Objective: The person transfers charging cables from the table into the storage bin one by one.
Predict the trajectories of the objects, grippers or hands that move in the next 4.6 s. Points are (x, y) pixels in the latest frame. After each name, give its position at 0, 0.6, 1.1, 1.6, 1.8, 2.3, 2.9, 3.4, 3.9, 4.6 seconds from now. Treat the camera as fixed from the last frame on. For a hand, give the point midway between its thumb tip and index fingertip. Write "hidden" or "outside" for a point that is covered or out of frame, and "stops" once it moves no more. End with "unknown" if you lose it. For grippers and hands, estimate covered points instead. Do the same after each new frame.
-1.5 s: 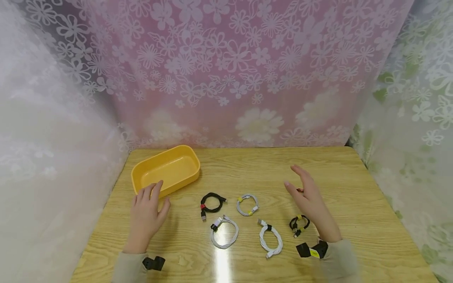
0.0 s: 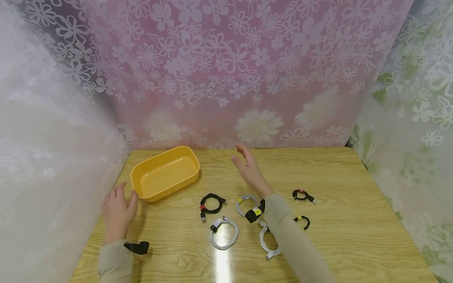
yellow plastic storage bin: (166, 174) (166, 174) (166, 174) (165, 173) (165, 173) (168, 173) (180, 171) (192, 169) (204, 169) (225, 167)
left hand: (136, 187) (140, 189) (142, 190) (142, 193) (142, 193) (144, 192) (156, 187) (168, 184) (179, 181) (200, 176)
right hand: (238, 150) (212, 159) (202, 165) (201, 164) (201, 164) (204, 165) (214, 166) (226, 168) (238, 169) (259, 171)

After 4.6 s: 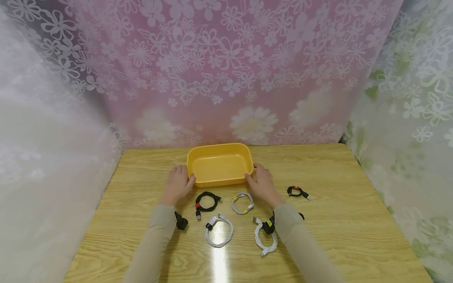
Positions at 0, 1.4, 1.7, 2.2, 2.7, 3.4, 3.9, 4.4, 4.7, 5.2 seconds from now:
yellow plastic storage bin: (220, 165) (230, 164) stops
left hand: (195, 175) (203, 161) (203, 161) unknown
right hand: (254, 168) (265, 170) (265, 170) (264, 170) (269, 170) (291, 180) (304, 194) (305, 211) (304, 214) (304, 216)

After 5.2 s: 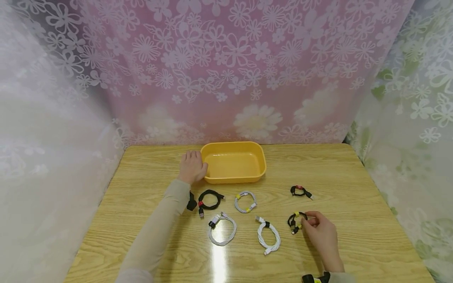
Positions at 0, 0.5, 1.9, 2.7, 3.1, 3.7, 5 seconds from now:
coiled black cable with yellow ties: (297, 221) (298, 221) (291, 213) (280, 197) (274, 190) (264, 180) (239, 164)
right hand: (308, 215) (309, 216) (300, 206) (289, 191) (284, 184) (274, 174) (248, 156)

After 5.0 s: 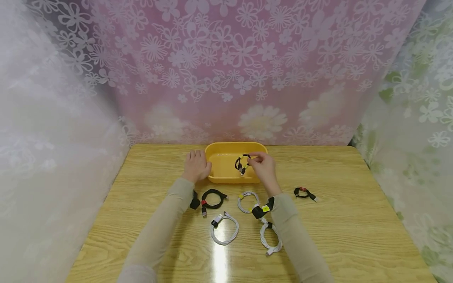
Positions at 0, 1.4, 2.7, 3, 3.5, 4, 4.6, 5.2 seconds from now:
coiled black cable with yellow ties: (243, 164) (224, 159) (217, 160) stops
right hand: (252, 157) (234, 154) (226, 154) (226, 154) (228, 151) (227, 147) (229, 151) (241, 172)

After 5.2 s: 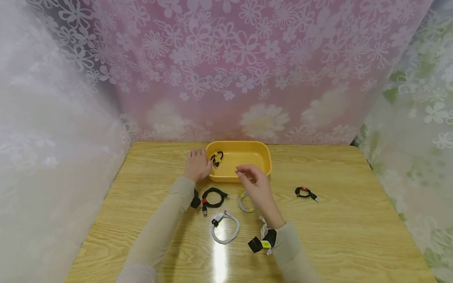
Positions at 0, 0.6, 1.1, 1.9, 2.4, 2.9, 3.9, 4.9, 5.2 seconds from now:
coiled white cable with black strap: (225, 228) (225, 228) (225, 228) (225, 228) (225, 228) (224, 226) (229, 197) (230, 176) (230, 167)
right hand: (242, 171) (239, 202) (238, 216) (240, 220) (239, 219) (239, 216) (245, 189) (245, 169) (245, 162)

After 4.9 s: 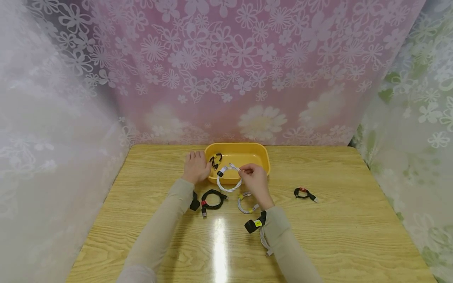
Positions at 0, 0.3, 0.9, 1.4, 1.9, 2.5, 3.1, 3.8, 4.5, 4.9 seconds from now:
coiled white cable with black strap: (229, 178) (229, 169) (230, 164) (227, 168) (225, 170) stops
right hand: (244, 171) (243, 163) (245, 159) (243, 163) (241, 166) (239, 167) (239, 169) (238, 169) (239, 164) (240, 156)

